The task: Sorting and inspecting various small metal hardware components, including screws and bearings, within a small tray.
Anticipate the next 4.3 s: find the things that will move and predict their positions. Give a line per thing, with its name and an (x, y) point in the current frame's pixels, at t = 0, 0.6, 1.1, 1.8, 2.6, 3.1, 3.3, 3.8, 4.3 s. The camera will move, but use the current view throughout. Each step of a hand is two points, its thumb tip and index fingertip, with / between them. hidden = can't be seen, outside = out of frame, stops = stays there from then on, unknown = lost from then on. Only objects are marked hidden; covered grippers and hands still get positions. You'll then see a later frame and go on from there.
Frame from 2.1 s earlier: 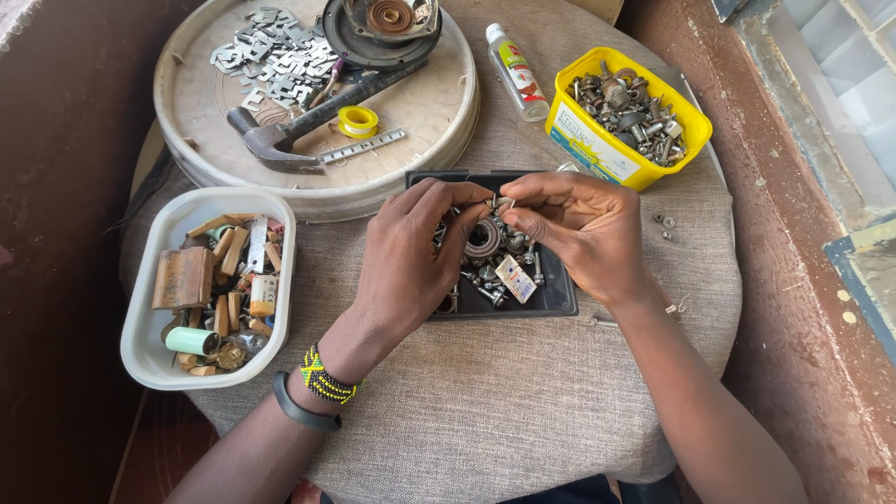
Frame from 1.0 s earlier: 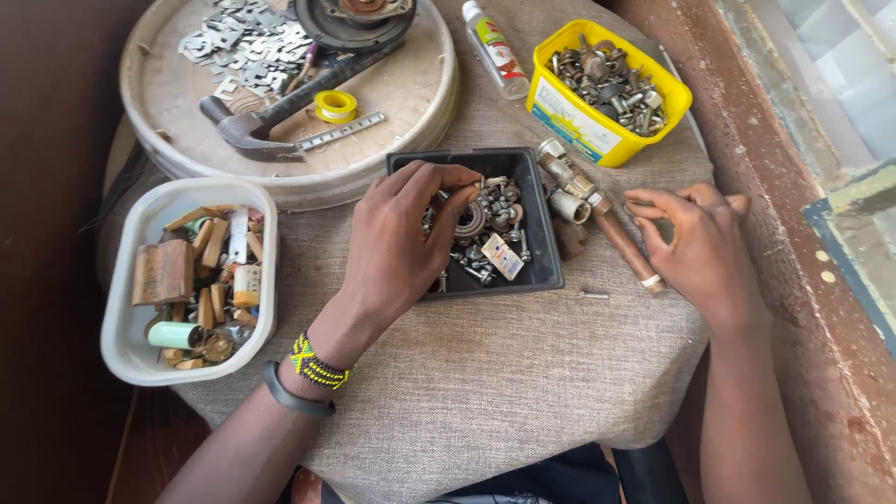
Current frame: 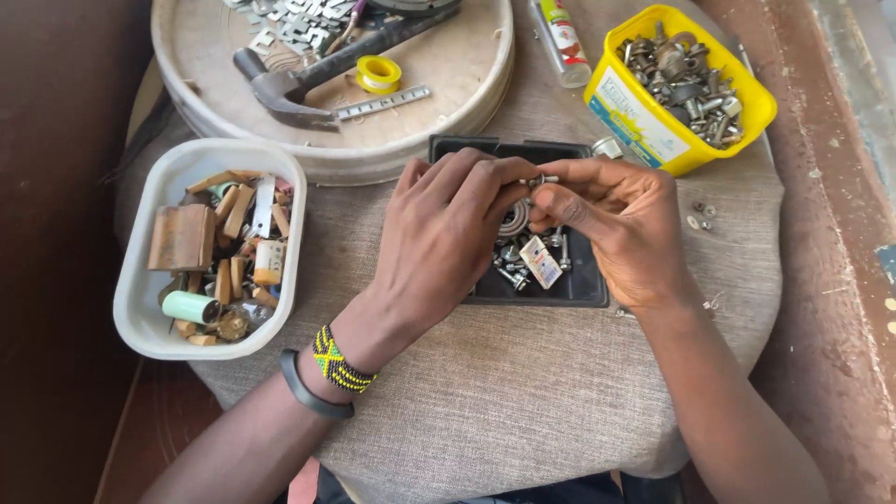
short silver bolt: (543, 179) (538, 186) (540, 190) (528, 191) (539, 195) (546, 198) (546, 201) (586, 279) (627, 304)
small steel nut: (540, 179) (541, 185) (542, 190) (534, 190) (651, 200) (701, 205) (700, 211) stops
left hand: (528, 184)/(532, 173) (531, 187)/(535, 182) (524, 189)/(530, 177) (517, 187)/(513, 190) (531, 183)/(527, 171) (538, 205)/(542, 190) (540, 209)/(541, 196) (577, 291)/(578, 277) (517, 235)/(520, 240)
right hand: (536, 192)/(539, 172) (540, 194)/(544, 178) (530, 204)/(547, 176) (531, 201)/(539, 172) (584, 179)/(585, 162) (712, 207)/(717, 197) (725, 218)/(711, 207) (591, 292)/(594, 264) (634, 315)/(635, 292)

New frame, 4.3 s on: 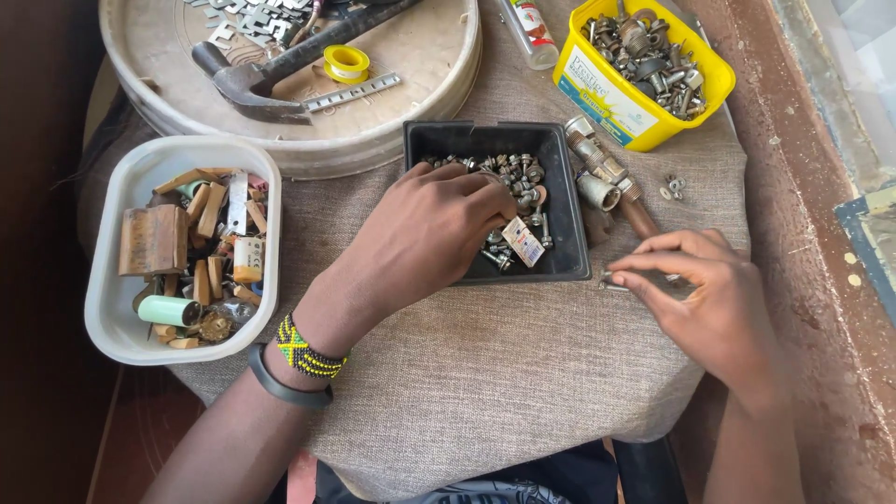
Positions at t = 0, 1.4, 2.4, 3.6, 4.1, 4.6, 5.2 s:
long silver bolt with nuts: hidden (540, 217) (510, 176) (510, 172) (498, 148) (532, 160) (541, 174)
left hand: (499, 213)/(502, 218) (542, 253)/(539, 194) (528, 185)/(526, 154) (516, 181)/(514, 163) (503, 161)/(501, 139) (510, 164)/(506, 152) (518, 183)/(509, 180)
right hand: (616, 288)/(616, 265) (553, 228)/(553, 217) (532, 180)/(529, 160) (525, 173)/(525, 161) (526, 172)/(503, 132) (529, 177)/(523, 147) (526, 178)/(530, 160)

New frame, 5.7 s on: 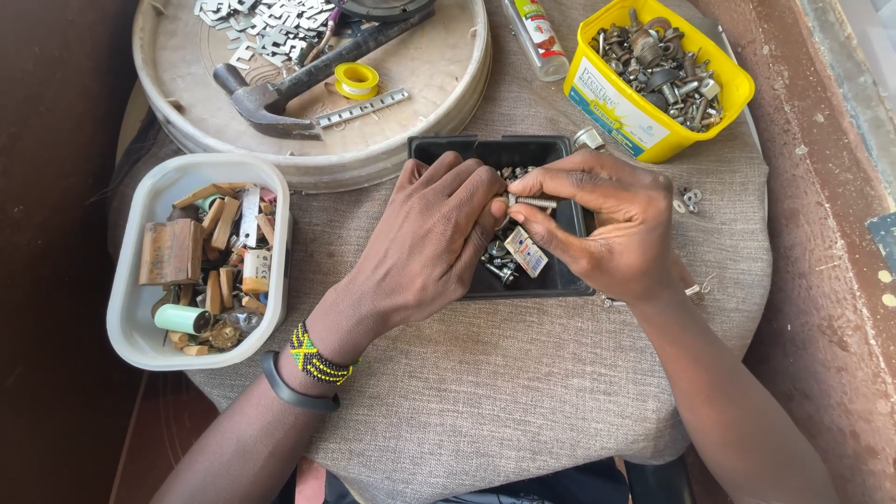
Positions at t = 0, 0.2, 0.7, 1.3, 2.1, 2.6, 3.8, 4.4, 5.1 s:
left hand: (505, 206)/(495, 217) (506, 208)/(485, 236) (505, 197)/(496, 218) (502, 196)/(487, 222) (518, 207)/(512, 186) (515, 206)/(507, 195) (512, 205)/(511, 197) (507, 198)/(491, 215) (507, 199)/(490, 216)

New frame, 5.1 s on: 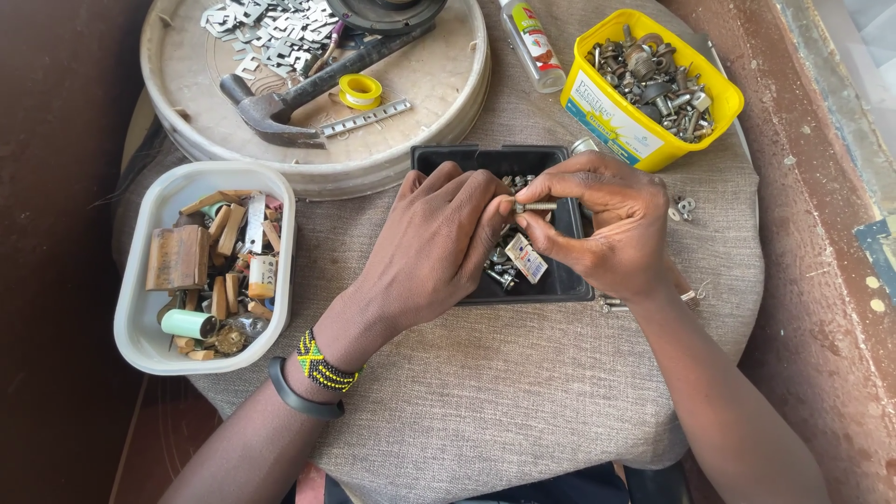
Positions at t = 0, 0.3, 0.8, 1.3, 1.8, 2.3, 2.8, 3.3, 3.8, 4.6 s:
long silver bolt with nuts: (535, 207) (536, 203) (535, 203) (536, 205) (536, 197) (532, 197) (533, 194) (523, 192) (512, 194) (520, 195)
left hand: (511, 207)/(494, 224) (515, 210)/(516, 203) (515, 210)/(513, 212) (513, 208)/(495, 222) (509, 199)/(512, 191) (504, 193)/(509, 188) (512, 201)/(505, 202) (510, 198)/(507, 184) (507, 197)/(495, 198) (508, 193)/(512, 174)

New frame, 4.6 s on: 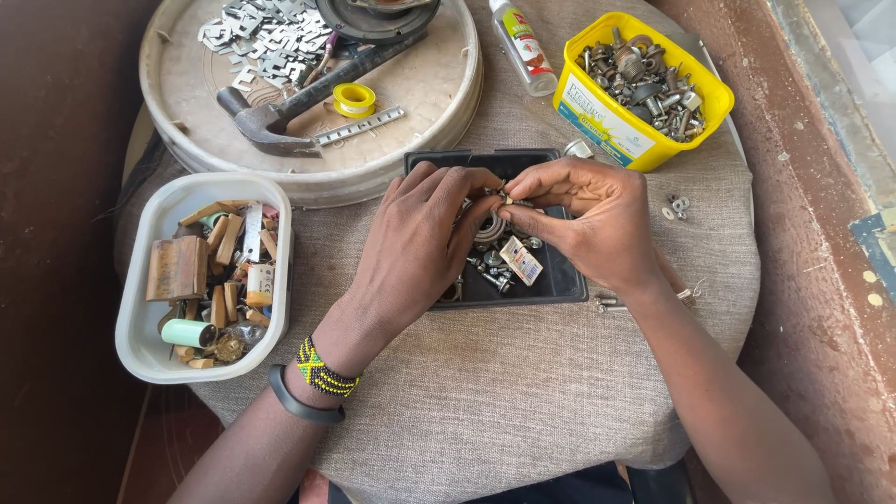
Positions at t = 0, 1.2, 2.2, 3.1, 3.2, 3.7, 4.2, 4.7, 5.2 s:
right hand: (503, 211)/(514, 193) (504, 220)/(522, 168) (506, 203)/(518, 162) (508, 210)/(534, 147) (512, 192)/(527, 146) (504, 216)/(524, 154) (507, 206)/(524, 148) (511, 198)/(516, 157) (509, 210)/(524, 161)

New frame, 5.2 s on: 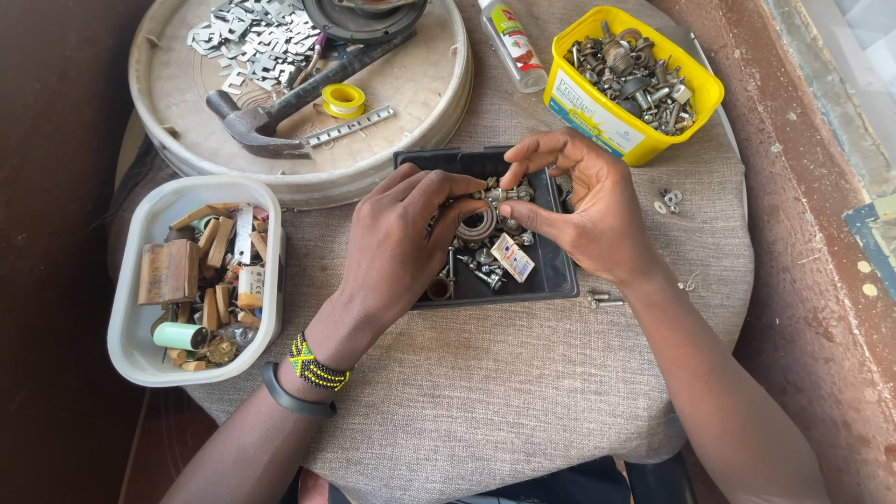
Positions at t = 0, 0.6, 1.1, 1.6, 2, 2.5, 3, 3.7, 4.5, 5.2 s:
right hand: (497, 207)/(511, 158) (490, 209)/(504, 159) (500, 197)/(517, 150) (491, 206)/(511, 157) (492, 218)/(506, 186) (498, 195)/(497, 157) (495, 201)/(485, 180) (496, 199)/(487, 170) (496, 198)/(488, 178) (503, 194)/(493, 178)

